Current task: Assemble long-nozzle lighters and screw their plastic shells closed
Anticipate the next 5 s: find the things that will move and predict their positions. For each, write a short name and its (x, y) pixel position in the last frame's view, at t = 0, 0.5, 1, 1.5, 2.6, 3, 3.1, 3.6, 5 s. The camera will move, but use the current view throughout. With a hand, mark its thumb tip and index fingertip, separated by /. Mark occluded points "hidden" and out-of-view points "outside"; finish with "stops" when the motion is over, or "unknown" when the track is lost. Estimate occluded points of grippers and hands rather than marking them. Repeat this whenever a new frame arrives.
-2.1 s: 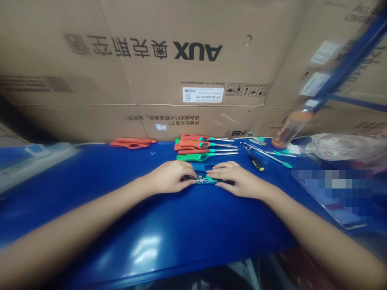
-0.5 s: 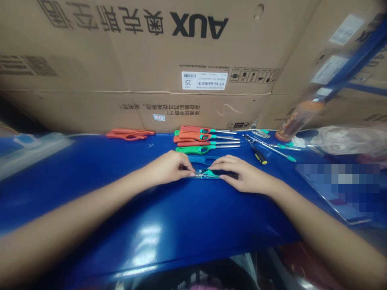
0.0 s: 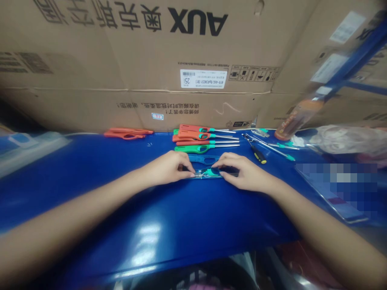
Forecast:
blue plastic shell half: (201, 160) (201, 160) (201, 160) (201, 160) (201, 160) (201, 160) (201, 160) (204, 160) (206, 172)
left hand: (194, 176)/(197, 175) (195, 177)/(198, 176) (194, 178)/(196, 174) (200, 184)/(208, 181) (200, 181)/(204, 176) (199, 180)/(200, 174) (196, 178)/(197, 172) (191, 178)/(193, 179) (195, 181)/(198, 172)
right hand: (221, 173)/(210, 169) (216, 189)/(200, 175) (219, 178)/(208, 172) (216, 178)/(208, 177) (225, 174)/(219, 170) (224, 170)/(220, 169) (226, 164)/(218, 163) (226, 163)/(222, 162) (219, 178)/(212, 168)

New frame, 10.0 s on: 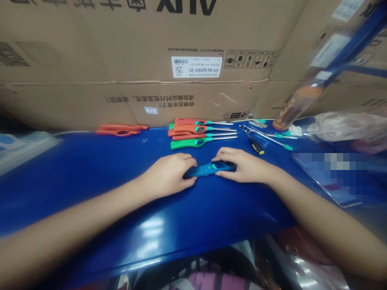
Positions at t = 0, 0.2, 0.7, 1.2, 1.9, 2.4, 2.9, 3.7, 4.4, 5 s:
blue long-nozzle lighter: (208, 171) (208, 169) (207, 166) (208, 162) (209, 171) (197, 142) (200, 150) (209, 163) (211, 160) (210, 164)
blue plastic shell half: (204, 169) (205, 167) (205, 165) (205, 162) (206, 170) (190, 144) (192, 151) (204, 164) (206, 160) (204, 164)
left hand: (194, 177)/(196, 169) (192, 175)/(195, 168) (199, 171)/(197, 166) (199, 168)/(198, 165) (207, 178)/(207, 174) (185, 153)/(189, 147) (187, 159)/(192, 157) (197, 174)/(198, 169) (199, 170)/(199, 163) (198, 173)/(195, 168)
right hand: (218, 174)/(211, 164) (218, 173)/(209, 163) (218, 171)/(211, 169) (218, 166)/(214, 164) (213, 175)/(210, 174) (239, 144)/(237, 133) (232, 150)/(230, 150) (222, 161)/(223, 162) (222, 159)/(224, 158) (224, 159)/(225, 157)

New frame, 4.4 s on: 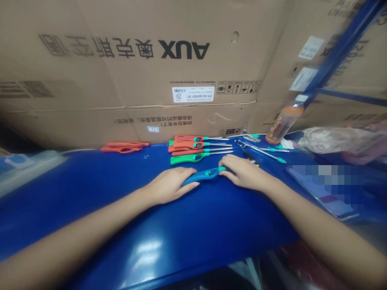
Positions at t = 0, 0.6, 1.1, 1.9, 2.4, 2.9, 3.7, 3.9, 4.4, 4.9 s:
black and yellow screwdriver: (252, 160) (252, 160) (252, 160) (252, 160) hidden hidden (229, 152) (223, 168) stops
left hand: (198, 184)/(198, 178) (196, 188)/(194, 182) (200, 184)/(197, 179) (200, 186)/(196, 181) (191, 178)/(191, 168) (137, 159)/(140, 158) (179, 151)/(177, 151) (184, 158)/(184, 159) stops
right hand: (219, 173)/(221, 172) (221, 174)/(222, 171) (221, 173)/(222, 173) (219, 176)/(224, 177) (238, 156)/(243, 153) unknown

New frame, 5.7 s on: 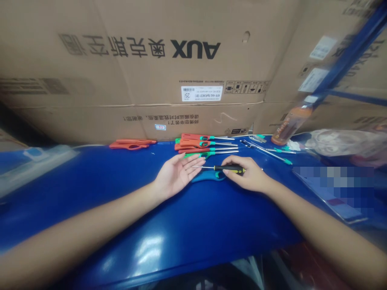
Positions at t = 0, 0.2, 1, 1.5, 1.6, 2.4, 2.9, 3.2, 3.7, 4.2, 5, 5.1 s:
black and yellow screwdriver: (230, 168) (230, 169) (238, 161) (239, 156) (239, 154) (239, 145) (239, 147) (239, 149) (233, 153) (230, 153) (231, 152) (236, 146)
tiny metal screw: hidden hidden (200, 165) (203, 169) (203, 170) (214, 181) (213, 181) (213, 182) (213, 189) (213, 192) (214, 194) (213, 188)
left hand: (186, 155)/(199, 155) (189, 156)/(203, 155) (203, 170)/(202, 165) (202, 173)/(206, 172) (203, 173)/(206, 174) (217, 189)/(216, 184) (216, 190)/(216, 185) (217, 191)/(216, 186) (219, 195)/(217, 184) (220, 197)/(220, 187) (213, 197)/(216, 170) (205, 187)/(210, 162)
right hand: (224, 171)/(224, 169) (225, 171)/(224, 170) (233, 160)/(229, 159) (236, 154)/(235, 150) (237, 154)/(236, 147) (232, 150)/(236, 128) (232, 151)/(237, 130) (227, 157)/(235, 133) (224, 165)/(232, 137) (223, 165)/(228, 136) (224, 162)/(230, 134) (229, 157)/(236, 128)

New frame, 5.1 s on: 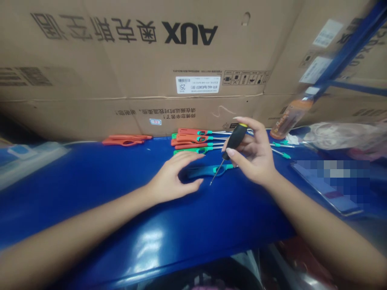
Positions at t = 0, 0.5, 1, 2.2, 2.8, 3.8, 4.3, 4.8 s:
blue long-nozzle lighter: (213, 170) (215, 179) (214, 180) (215, 181) (218, 181) stops
blue plastic shell half: (207, 171) (211, 181) (210, 183) (211, 184) (214, 183) stops
black and yellow screwdriver: (235, 140) (226, 146) (221, 154) (220, 157) (218, 159) (217, 156) (223, 160) (216, 161)
left hand: (202, 183)/(207, 158) (210, 194)/(213, 175) (210, 195)/(213, 177) (213, 200)/(215, 180) (214, 200)/(216, 180) stops
right hand: (227, 152)/(235, 121) (217, 159)/(226, 127) (215, 169)/(219, 137) (215, 164)/(212, 139) (222, 160)/(212, 145) (222, 155)/(209, 141) (217, 162)/(211, 150) (215, 165)/(202, 148)

